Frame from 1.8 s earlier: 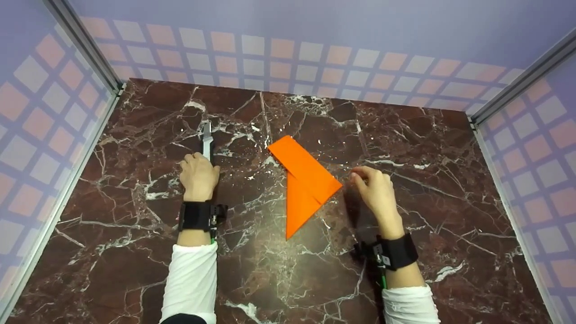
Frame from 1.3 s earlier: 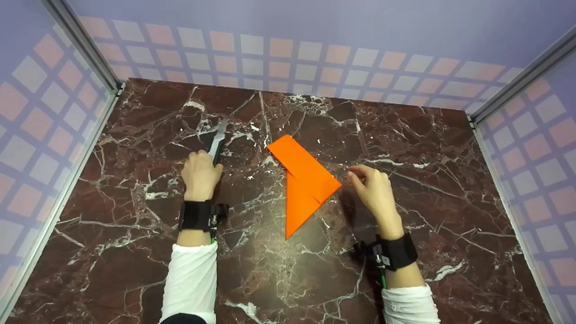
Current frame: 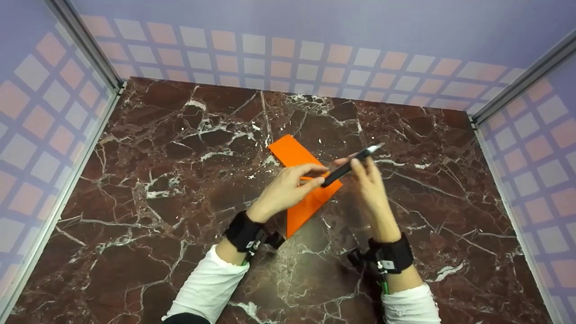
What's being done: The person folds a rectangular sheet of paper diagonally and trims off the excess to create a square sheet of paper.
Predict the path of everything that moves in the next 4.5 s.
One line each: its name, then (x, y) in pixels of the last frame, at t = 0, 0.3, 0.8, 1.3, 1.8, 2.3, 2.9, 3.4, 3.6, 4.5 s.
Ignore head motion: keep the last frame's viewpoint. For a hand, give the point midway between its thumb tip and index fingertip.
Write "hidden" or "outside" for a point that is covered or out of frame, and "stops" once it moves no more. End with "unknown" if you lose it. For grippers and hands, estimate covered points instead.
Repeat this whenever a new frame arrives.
black and silver utility knife: (351, 165) (376, 160) (357, 168) (345, 178) (347, 177) (356, 171) (367, 201) (354, 197) stops
left hand: (322, 172) (311, 178) (303, 192) (303, 182) (310, 191) (311, 196) (310, 183) (313, 184) (313, 195) (309, 194)
right hand: (345, 155) (370, 153) (347, 163) (338, 174) (336, 174) (348, 165) (363, 198) (348, 193) stops

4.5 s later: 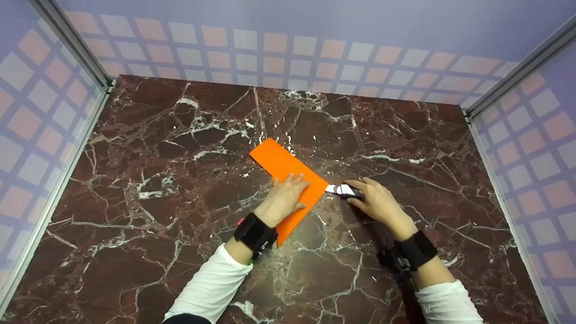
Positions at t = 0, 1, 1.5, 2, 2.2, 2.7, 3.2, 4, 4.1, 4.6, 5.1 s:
orange paper sheet: (293, 182) (296, 182) (299, 183) (302, 184) (302, 184) (305, 186) (306, 186) (314, 195) (315, 196) (321, 205) (328, 219)
black and silver utility knife: (348, 191) (350, 189) (352, 188) (354, 188) (354, 188) (356, 188) (352, 186) (353, 185) (352, 184) (348, 174) (351, 168)
left hand: (304, 191) (304, 193) (306, 194) (307, 195) (306, 194) (307, 196) (307, 196) (312, 203) (313, 205) (318, 212) (324, 223)
right hand: (342, 187) (345, 185) (346, 183) (349, 184) (350, 184) (350, 184) (348, 182) (347, 181) (346, 179) (344, 170) (348, 164)

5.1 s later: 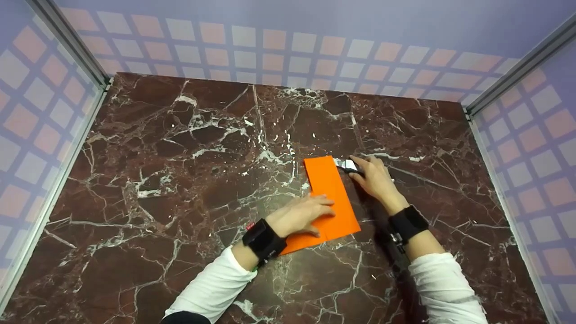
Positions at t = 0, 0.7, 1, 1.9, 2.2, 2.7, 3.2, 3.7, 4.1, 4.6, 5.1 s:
orange paper sheet: (328, 218) (324, 225) (316, 217) (304, 191) (303, 190) (303, 191) (304, 191) (304, 191) (304, 191) (305, 187) (308, 183)
orange paper strip: hidden (334, 202) (327, 193) (316, 171) (316, 172) (315, 171) (315, 172) (314, 173) (315, 172) (323, 161) (346, 160)
black and silver utility knife: (351, 167) (379, 156) (384, 156) (389, 164) (393, 171) stops
left hand: (324, 222) (324, 230) (318, 220) (300, 193) (300, 195) (299, 193) (302, 194) (308, 194) (307, 193) (300, 189) (291, 186)
right hand: (348, 162) (376, 154) (383, 156) (371, 150) (342, 166) (329, 189) (330, 191) (330, 185) (328, 182) (338, 175) (364, 170)

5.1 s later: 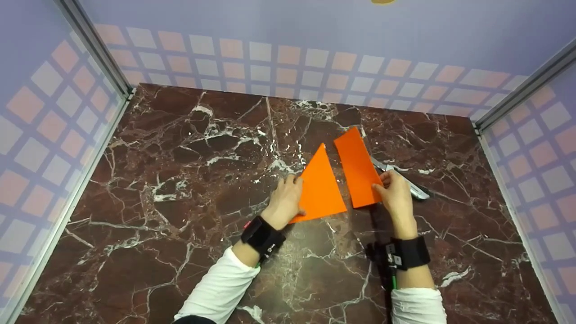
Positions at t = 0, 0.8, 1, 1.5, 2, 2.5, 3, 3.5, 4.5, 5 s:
orange paper sheet: (319, 192) (321, 172) (328, 172) (333, 172) (327, 169) (327, 168) (325, 172) (329, 170) (292, 178) (287, 178)
left hand: (301, 194) (304, 175) (308, 175) (308, 165) (301, 159) (298, 156) unknown
right hand: (374, 181) (367, 177) (356, 165) (352, 161) (347, 161) (343, 164) (346, 161) (351, 159) (321, 183) (309, 186)

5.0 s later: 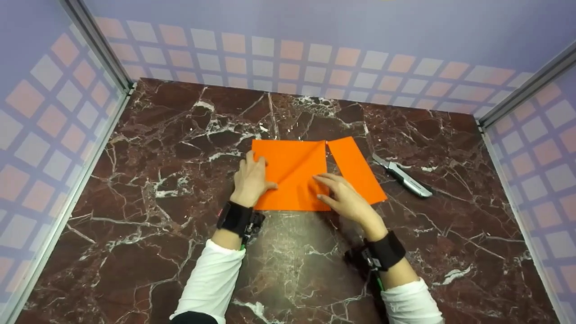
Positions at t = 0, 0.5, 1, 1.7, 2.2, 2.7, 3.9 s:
left hand: (270, 173) (269, 172) (262, 178) (261, 178) (259, 181) (255, 194) unknown
right hand: (312, 183) (293, 186) (283, 192) (284, 181) (310, 158) (316, 151) unknown

